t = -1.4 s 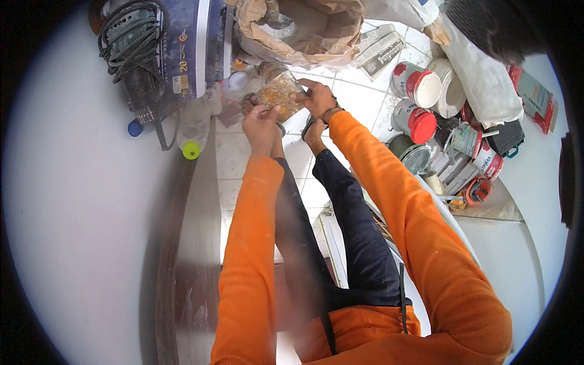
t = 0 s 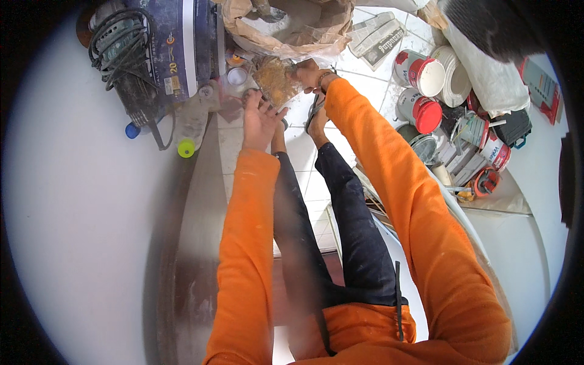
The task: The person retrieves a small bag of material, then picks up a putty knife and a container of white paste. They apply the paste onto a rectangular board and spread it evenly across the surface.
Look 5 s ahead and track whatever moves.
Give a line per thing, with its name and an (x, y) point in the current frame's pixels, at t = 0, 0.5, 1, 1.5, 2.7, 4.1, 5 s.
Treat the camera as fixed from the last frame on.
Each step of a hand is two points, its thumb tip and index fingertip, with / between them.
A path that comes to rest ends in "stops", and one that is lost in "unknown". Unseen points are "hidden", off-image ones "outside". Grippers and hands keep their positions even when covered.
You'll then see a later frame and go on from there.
square metal plate with brown residue: (276, 82) (278, 90) (274, 86) (268, 71) (286, 93) (290, 99) (286, 95)
left hand: (255, 91)/(265, 90) (266, 100)/(264, 95) (285, 96)/(271, 89) (283, 79)/(271, 80) (271, 96)/(264, 95) stops
right hand: (286, 81)/(294, 77) (288, 84)/(300, 92) (280, 83)/(286, 85) (279, 59)/(278, 63) (290, 92)/(295, 91) stops

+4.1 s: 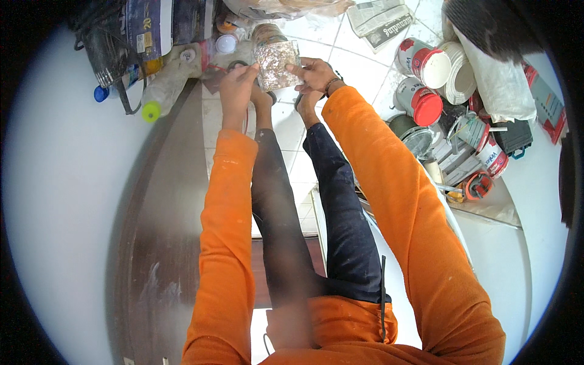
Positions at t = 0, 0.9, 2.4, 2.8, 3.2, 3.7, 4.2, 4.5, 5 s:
left hand: (257, 65)/(253, 65) (258, 62)/(253, 64) (232, 78)/(225, 83) (239, 99)/(236, 119) (321, 81)/(315, 83) (392, 79)/(365, 44) (479, 18)/outside unknown
right hand: (284, 65)/(291, 65) (282, 62)/(291, 63) (321, 161)/(322, 166) (333, 157)/(332, 151) (344, 147)/(341, 141) (369, 120)/(364, 118) (427, 73)/(422, 74) (474, 49)/(468, 47) (488, 16)/(483, 16)

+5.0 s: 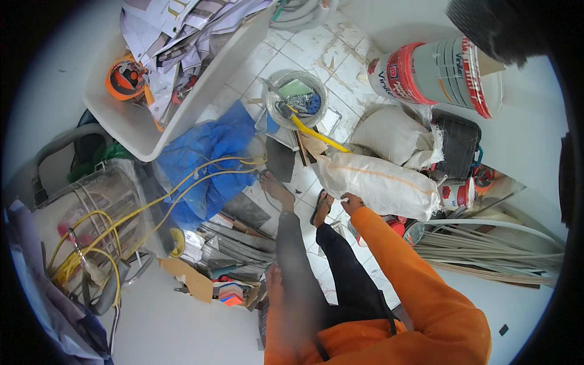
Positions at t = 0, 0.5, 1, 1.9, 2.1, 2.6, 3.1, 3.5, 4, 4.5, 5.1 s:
left hand: (275, 269)/(275, 264) (281, 240)/(277, 237) (289, 242)/(287, 238) (252, 244)/(249, 239) (249, 240)/(243, 233) (252, 200)/(242, 190) (332, 204)/(322, 194) (385, 262)/(382, 253) (390, 226)/(383, 218) (416, 217)/(419, 211) (430, 197)/(432, 185)
right hand: (340, 202)/(341, 196) (298, 95)/(297, 83) (316, 128)/(318, 127) (323, 208)/(323, 204) (335, 219)/(334, 214) (328, 267)/(328, 261) (315, 286)/(315, 282) (324, 292)/(325, 287) (312, 279)/(311, 278) (361, 246)/(359, 245) (350, 261)/(348, 259)

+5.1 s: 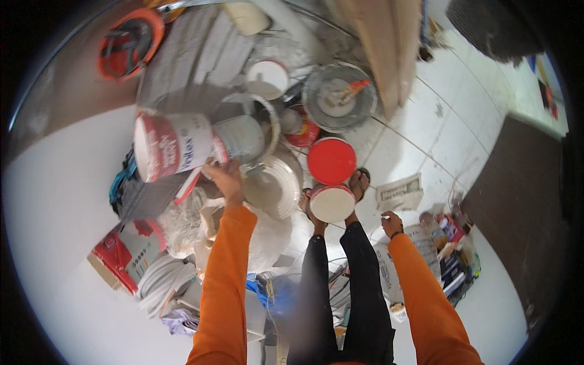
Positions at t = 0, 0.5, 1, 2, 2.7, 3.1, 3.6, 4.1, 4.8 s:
empty red and white Vinilex paint bucket: (173, 145) (171, 136) (190, 105) (355, 179) (325, 217) (336, 217) (332, 217) (341, 218) (340, 220)
paint bucket with a white pipe sticking out: (236, 141) (244, 141) (236, 142) (234, 213) (207, 122) (220, 134) stops
left hand: (231, 159)/(216, 155) (233, 160)/(240, 163) (249, 164)/(239, 161) (253, 244)/(240, 234) (205, 143)/(210, 134) (229, 170)/(230, 159) (243, 156)/(239, 153) (249, 156)/(243, 149) (244, 136)/(234, 130)
right hand: (379, 219)/(379, 215) (166, 134)/(190, 100) (237, 109)/(231, 85) (373, 209)/(389, 180) (347, 248)/(366, 218) (356, 243)/(372, 216) (346, 241)/(362, 220) (355, 242)/(371, 222) (359, 243)/(373, 225)

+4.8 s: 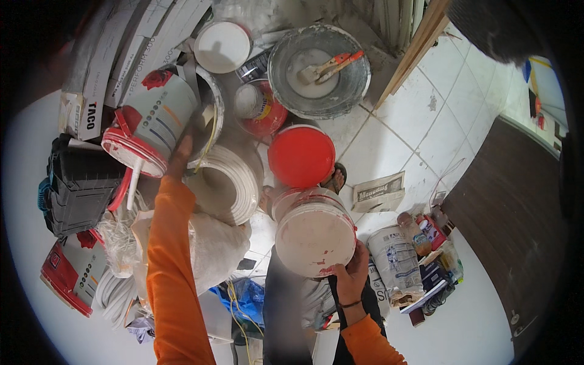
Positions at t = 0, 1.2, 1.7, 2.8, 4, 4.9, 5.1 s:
empty red and white Vinilex paint bucket: (314, 233) (315, 233) (297, 220) (111, 166) (45, 118) (48, 100) (48, 100)
putty knife: hidden (177, 164) (143, 230) (127, 325) (150, 317) (179, 301) (244, 293)
left hand: (194, 119)/(183, 112) (167, 187)/(164, 185) (147, 281)/(145, 263) (144, 351)/(141, 338) (175, 337)/(173, 322) (214, 338)/(216, 318) (270, 335)/(274, 322)
right hand: (339, 266)/(356, 243) (336, 265)/(352, 242) (345, 259)/(360, 223) (121, 124)/(101, 94) (61, 114)/(79, 48) (150, 264)/(156, 233) (237, 311)/(243, 302)

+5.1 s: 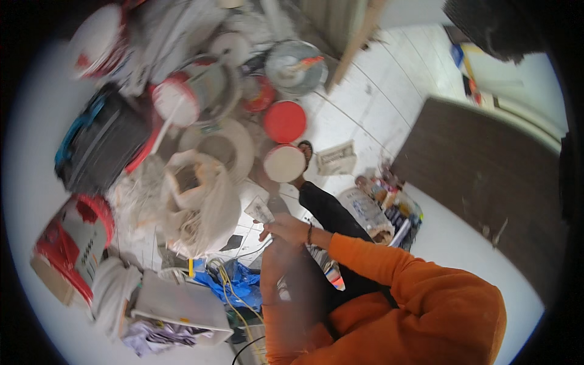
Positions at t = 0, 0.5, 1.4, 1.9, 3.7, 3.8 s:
putty knife: (262, 214) (306, 234) (382, 160) (391, 163) (493, 277) (498, 271)
shiny rectangular metal plate: hidden hidden hidden (385, 158) (356, 194) (352, 198)
left hand: (291, 246)/(288, 239) (300, 223)/(300, 221) (386, 227)/(379, 213) (388, 221)/(385, 214) (487, 321)/(486, 302) (487, 323)/(486, 304)
right hand: (260, 229)/(260, 228) (310, 245)/(306, 224) (378, 159)/(379, 164) (387, 161)/(387, 164) (473, 294)/(489, 284) (476, 291)/(494, 280)

